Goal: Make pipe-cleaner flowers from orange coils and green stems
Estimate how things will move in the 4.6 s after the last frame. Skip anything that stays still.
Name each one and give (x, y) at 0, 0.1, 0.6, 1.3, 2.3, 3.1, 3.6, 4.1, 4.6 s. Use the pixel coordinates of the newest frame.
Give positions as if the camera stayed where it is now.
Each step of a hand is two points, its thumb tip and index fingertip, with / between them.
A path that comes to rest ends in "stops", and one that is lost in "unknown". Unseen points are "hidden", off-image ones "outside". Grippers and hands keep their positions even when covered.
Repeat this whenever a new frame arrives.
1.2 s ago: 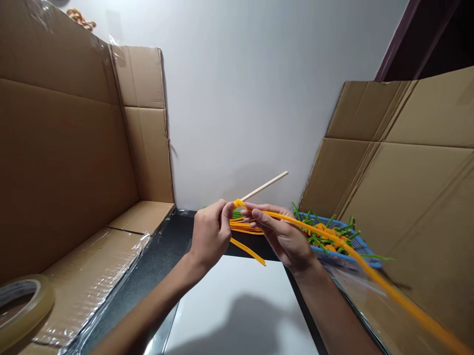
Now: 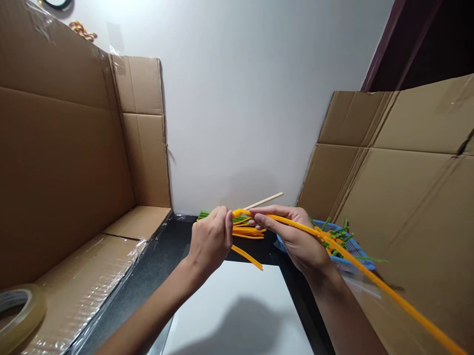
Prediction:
orange pipe cleaner: (322, 237) (307, 232) (277, 226) (309, 246) (303, 236) (331, 223) (280, 214) (270, 210) (309, 210)
thin wooden stick: (252, 205) (250, 201) (289, 237) (245, 235) (256, 199) (258, 204) (260, 208) (263, 206) hidden
left hand: (230, 214)/(226, 228) (226, 210)/(223, 228) (246, 219)/(228, 240) (241, 222)/(231, 245) (233, 208)/(222, 231) (243, 227)/(232, 241) (247, 216)/(235, 243) (246, 217)/(235, 246) (252, 249)/(233, 261)
right hand: (252, 216)/(248, 209) (251, 218)/(245, 209) (255, 234)/(253, 233) (239, 222)/(241, 223) (255, 226)/(258, 222) (253, 228)/(249, 222) (267, 216)/(260, 220) (258, 214)/(255, 219) (258, 238)/(257, 241)

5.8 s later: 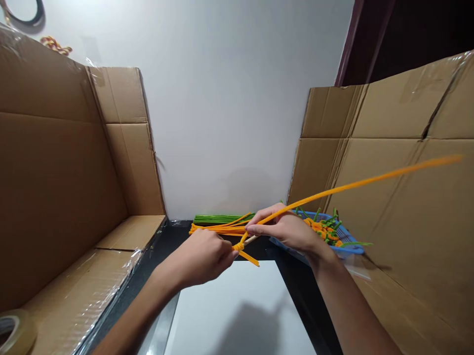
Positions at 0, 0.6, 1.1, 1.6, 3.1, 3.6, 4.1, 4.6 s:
orange pipe cleaner: (318, 196) (298, 207) (291, 221) (282, 201) (282, 205) (271, 220) (275, 211) (302, 206)
thin wooden stick: (244, 243) (234, 202) (266, 268) (237, 203) (238, 198) (254, 256) (242, 201) (239, 213)
left hand: (235, 251)/(218, 266) (219, 205)/(204, 228) (242, 274)/(210, 278) (225, 215)/(211, 234) (220, 212)/(210, 234) (234, 259)/(214, 274) (220, 216)/(213, 231) (228, 222)/(216, 234)
right hand: (246, 228)/(247, 232) (253, 220)/(250, 220) (258, 240)/(255, 237) (256, 208)/(259, 213) (257, 206)/(249, 206) (257, 238)/(260, 234) (263, 214)/(254, 212) (259, 201)/(253, 204)

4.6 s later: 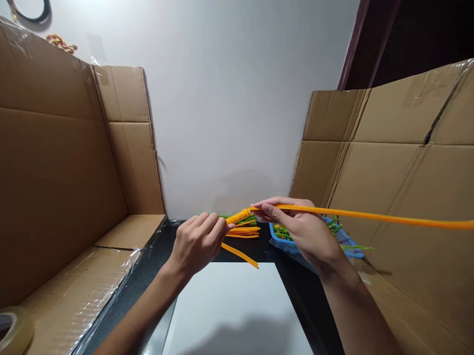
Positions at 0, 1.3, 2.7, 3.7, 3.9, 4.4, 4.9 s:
orange pipe cleaner: (304, 209) (271, 279) (249, 288) (258, 284) (261, 290) (261, 297) (262, 287)
thin wooden stick: (241, 215) hidden (236, 282) (236, 278) (231, 275) (231, 278) (231, 279)
left hand: (229, 223)/(216, 235) (226, 294)/(224, 299) (229, 281)/(214, 303) (228, 278)/(211, 301) (225, 278)/(212, 301) (225, 281)/(214, 298) (226, 289)/(216, 297)
right hand: (261, 203)/(254, 205) (242, 279)/(239, 281) (241, 290)/(237, 293) (245, 283)/(241, 283) (243, 282)/(238, 274) (236, 287)/(231, 283) (242, 280)/(236, 284)

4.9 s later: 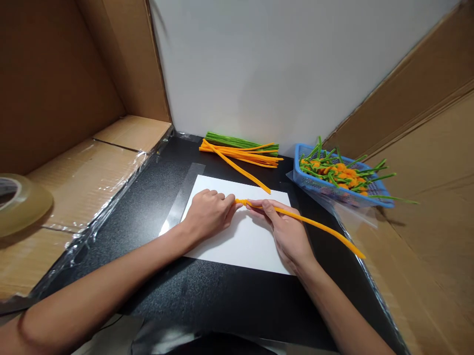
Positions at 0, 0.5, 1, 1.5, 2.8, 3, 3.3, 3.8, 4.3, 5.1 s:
orange pipe cleaner: (280, 210) (277, 208) (260, 201) (262, 212) (263, 212) (262, 204) (259, 199) (254, 215) (251, 194) (248, 192)
thin wooden stick: (244, 197) (244, 198) (253, 194) (245, 216) (244, 217) (244, 197) (253, 196) (243, 219) (244, 191) (238, 191)
left hand: (238, 204)/(225, 207) (240, 196)/(223, 212) (247, 195)/(229, 212) (241, 212)/(224, 220) (240, 214)/(223, 219) (235, 197)/(223, 206) (245, 194)/(222, 206) (234, 212)/(219, 217) (235, 191)/(223, 205) (230, 190)/(218, 199)
right hand: (261, 200)/(252, 202) (263, 199)/(251, 201) (271, 197)/(263, 199) (259, 210)/(260, 208) (257, 215)/(257, 213) (259, 204)/(253, 199) (269, 205)/(261, 202) (254, 215)/(253, 214) (261, 201)/(253, 195) (258, 203)/(253, 198)

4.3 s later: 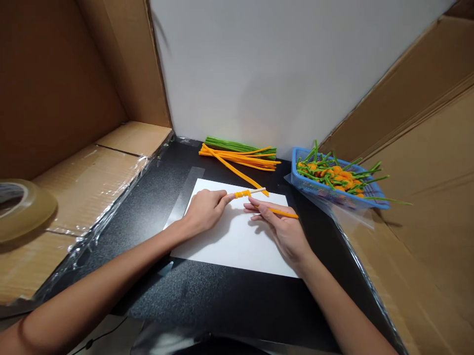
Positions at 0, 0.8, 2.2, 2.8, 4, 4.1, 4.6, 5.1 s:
orange pipe cleaner: (249, 196) (246, 195) (256, 226) (251, 201) (252, 206) (253, 214) (246, 211) (246, 207)
thin wooden stick: (242, 193) (237, 193) (251, 225) (249, 201) (249, 207) (250, 213) (244, 211) (245, 207)
left hand: (233, 193)/(222, 208) (229, 193)/(217, 201) (244, 221)/(219, 223) (241, 200)/(219, 210) (240, 203)/(219, 212) (241, 209)/(218, 215) (235, 211)/(223, 214) (236, 204)/(222, 209)
right hand: (259, 204)/(251, 198) (256, 205)/(251, 200) (259, 217)/(261, 217) (262, 210)/(260, 210) (264, 215)/(263, 214) (267, 222)/(268, 224) (258, 210)/(258, 213) (261, 210)/(262, 210)

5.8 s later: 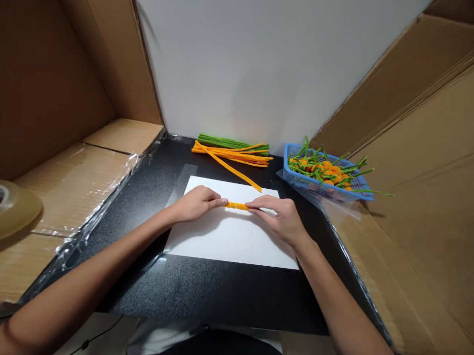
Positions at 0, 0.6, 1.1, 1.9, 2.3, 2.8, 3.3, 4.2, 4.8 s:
orange pipe cleaner: (237, 206) (234, 210) (232, 215) hidden hidden (228, 211) (232, 202) (234, 209) (235, 215)
thin wooden stick: (237, 206) (234, 210) (233, 214) (203, 221) (203, 221) hidden hidden hidden hidden
left hand: (228, 202)/(211, 214) (227, 211)/(217, 211) (225, 222)/(228, 213) (227, 231)/(235, 207) (232, 230)/(236, 207) (229, 223)/(240, 200) (221, 199)/(216, 200) (223, 206)/(219, 209) (228, 216)/(223, 220)
right hand: (249, 211)/(244, 206) (240, 214)/(239, 211) (237, 216)/(233, 212) (235, 226)/(228, 235) (232, 227)/(226, 235) (233, 215)/(229, 214) (240, 207)/(240, 204) (240, 214)/(240, 214) (237, 219)/(234, 220)

